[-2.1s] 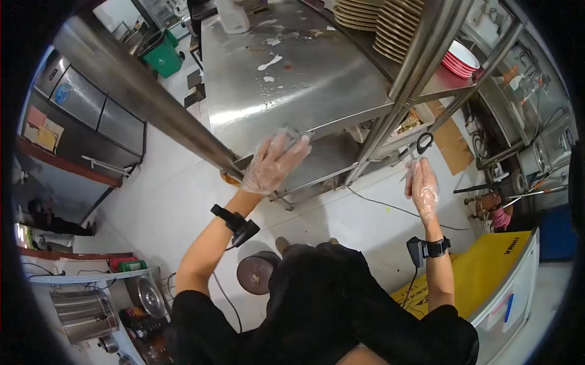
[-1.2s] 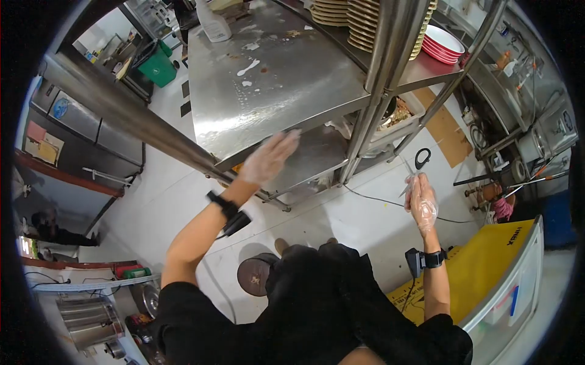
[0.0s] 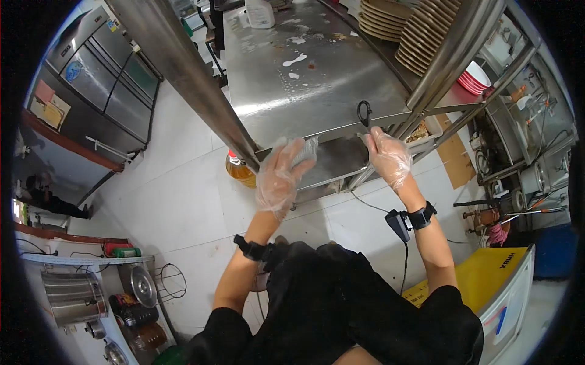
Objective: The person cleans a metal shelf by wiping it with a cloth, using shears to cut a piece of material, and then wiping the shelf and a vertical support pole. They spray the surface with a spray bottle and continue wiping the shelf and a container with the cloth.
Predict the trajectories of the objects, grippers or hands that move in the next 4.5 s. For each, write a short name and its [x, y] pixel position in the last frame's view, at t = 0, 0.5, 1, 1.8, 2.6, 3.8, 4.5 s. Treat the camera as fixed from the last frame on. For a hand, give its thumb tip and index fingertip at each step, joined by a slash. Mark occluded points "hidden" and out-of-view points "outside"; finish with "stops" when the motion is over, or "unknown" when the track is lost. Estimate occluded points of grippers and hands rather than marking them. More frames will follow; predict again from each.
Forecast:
grey cleaning cloth: [304, 153] [312, 160] [315, 156] [270, 174] [264, 171] [263, 173] [270, 109]
black-handled scissors: [367, 125] [363, 122] [348, 130] [296, 135] [298, 134] [282, 143] [281, 133]
left hand: [311, 172]/[306, 146] [312, 174]/[313, 157] [312, 171]/[315, 154] [271, 186]/[271, 170] [267, 186]/[266, 169] [264, 187]/[264, 171] [257, 120]/[265, 111]
right hand: [369, 134]/[378, 138] [364, 134]/[372, 136] [351, 141]/[360, 143] [300, 148]/[309, 147] [301, 149]/[310, 148] [291, 153]/[297, 151] [286, 145]/[295, 145]

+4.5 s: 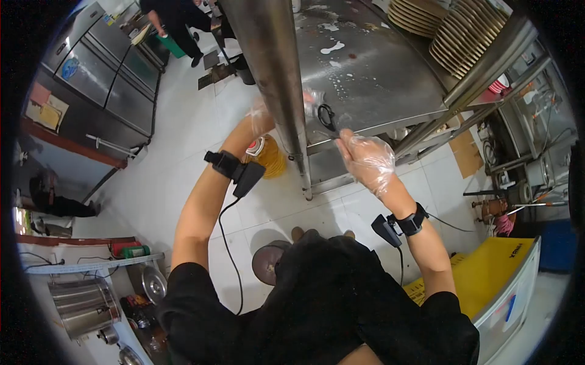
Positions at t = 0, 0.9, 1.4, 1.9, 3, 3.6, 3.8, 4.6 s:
grey cleaning cloth: [314, 100] hidden hidden hidden hidden hidden [270, 123] [403, 103]
black-handled scissors: [333, 128] [324, 133] [332, 135] [331, 132] [330, 137] [331, 140] [355, 131] [459, 157]
left hand: [300, 112]/[308, 102] [285, 114]/[290, 105] [291, 116]/[296, 105] [285, 122]/[293, 115] [288, 122]/[296, 105] [287, 124]/[297, 105] [270, 128]/[276, 109] [403, 115]/[408, 96]
right hand: [340, 141]/[348, 142] [329, 145]/[339, 147] [337, 149]/[349, 150] [337, 144]/[348, 141] [338, 145]/[350, 143] [339, 149]/[348, 145] [358, 143]/[365, 142] [455, 163]/[450, 172]

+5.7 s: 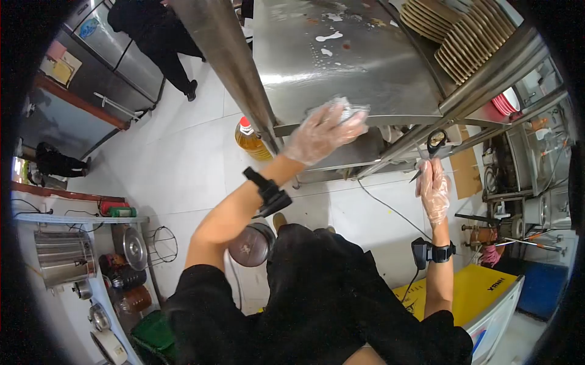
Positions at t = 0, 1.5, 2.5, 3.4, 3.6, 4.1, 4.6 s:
grey cleaning cloth: [347, 111] [297, 107] [268, 11] outside outside [260, 10] outside
black-handled scissors: [431, 153] [365, 117] [235, 129] [287, 25] [290, 27] [296, 30] [286, 22]
left hand: [342, 132]/[367, 125] [275, 103]/[286, 94] [267, 15]/[278, 6] outside outside [254, 16]/[263, 8] [263, 1]/outside
right hand: [424, 162]/[421, 172] [358, 127]/[360, 141] [230, 129]/[226, 132] [279, 28]/[278, 34] [282, 28]/[285, 36] [287, 32]/[289, 41] [279, 23]/[280, 32]

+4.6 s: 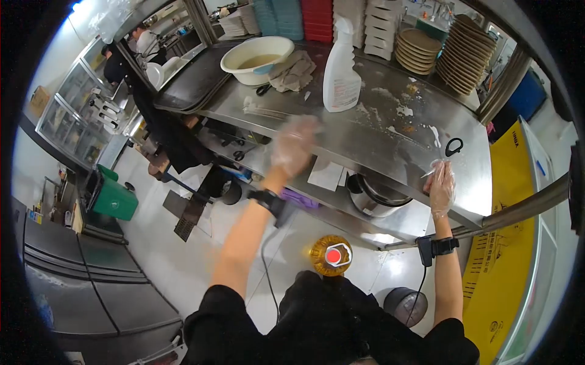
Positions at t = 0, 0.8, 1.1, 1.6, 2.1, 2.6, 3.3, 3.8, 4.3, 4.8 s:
grey cleaning cloth: [304, 130] [226, 108] [250, 112] [276, 113] [390, 144] [407, 167] [381, 144] [372, 132] stops
black-handled scissors: [445, 157] [402, 133] [403, 133] [428, 153] [431, 168] [452, 194] [424, 158] [429, 136] [416, 129] [420, 130]
left hand: [312, 137]/[312, 123] [221, 113]/[226, 104] [249, 116]/[258, 105] [278, 119]/[283, 107] [393, 162]/[406, 151] [406, 179]/[420, 166] [376, 151]/[387, 138] [372, 138]/[376, 123] stops
right hand: [440, 161]/[432, 167] [397, 138]/[391, 146] [397, 138]/[391, 144] [423, 157]/[413, 162] [426, 173]/[418, 181] [443, 200]/[439, 203] [420, 170]/[423, 173] [426, 142]/[432, 145] [417, 138]/[422, 141] [425, 141]/[427, 141]

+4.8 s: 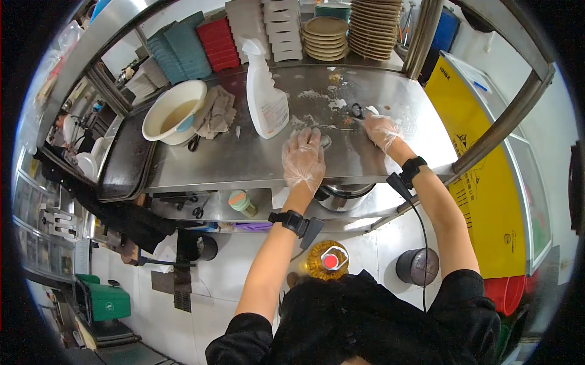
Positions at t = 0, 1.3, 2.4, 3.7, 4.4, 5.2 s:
grey cleaning cloth: [317, 139] [298, 145] [323, 152] [287, 166] [202, 252] [207, 268]
black-handled scissors: [359, 115] [310, 158] [337, 181] [322, 195] [209, 260] [211, 212]
left hand: [318, 149]/[316, 132] [291, 176]/[293, 172] [309, 146]/[315, 144] [274, 166]/[280, 164] [200, 252]/[204, 250] [208, 271]/[212, 269]
right hand: [368, 123]/[370, 122] [348, 154]/[332, 168] [336, 172]/[330, 178] [352, 196]/[322, 197] [220, 255]/[224, 257] [224, 221]/[221, 215]

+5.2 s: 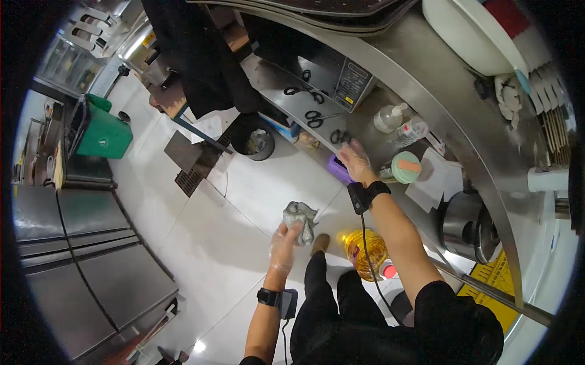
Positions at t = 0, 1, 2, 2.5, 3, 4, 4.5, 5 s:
grey cleaning cloth: [300, 220] [540, 193] [536, 270] [536, 283] [541, 264] [538, 291] [528, 309] [529, 296]
black-handled scissors: [343, 138] [462, 188] hidden hidden hidden hidden hidden hidden
left hand: [297, 223]/[298, 218] [525, 207]/[533, 188] [528, 269]/[531, 274] [532, 284]/[531, 283] [537, 265]/[535, 262] [533, 291]/[533, 292] [523, 304]/[520, 309] [519, 290]/[521, 296]
right hand: [342, 158]/[343, 148] [520, 277]/[526, 268] [517, 320]/[523, 317] [509, 327]/[515, 324] [517, 314]/[523, 311] [514, 317]/[522, 311] [501, 326]/[509, 321] [498, 329]/[505, 326]

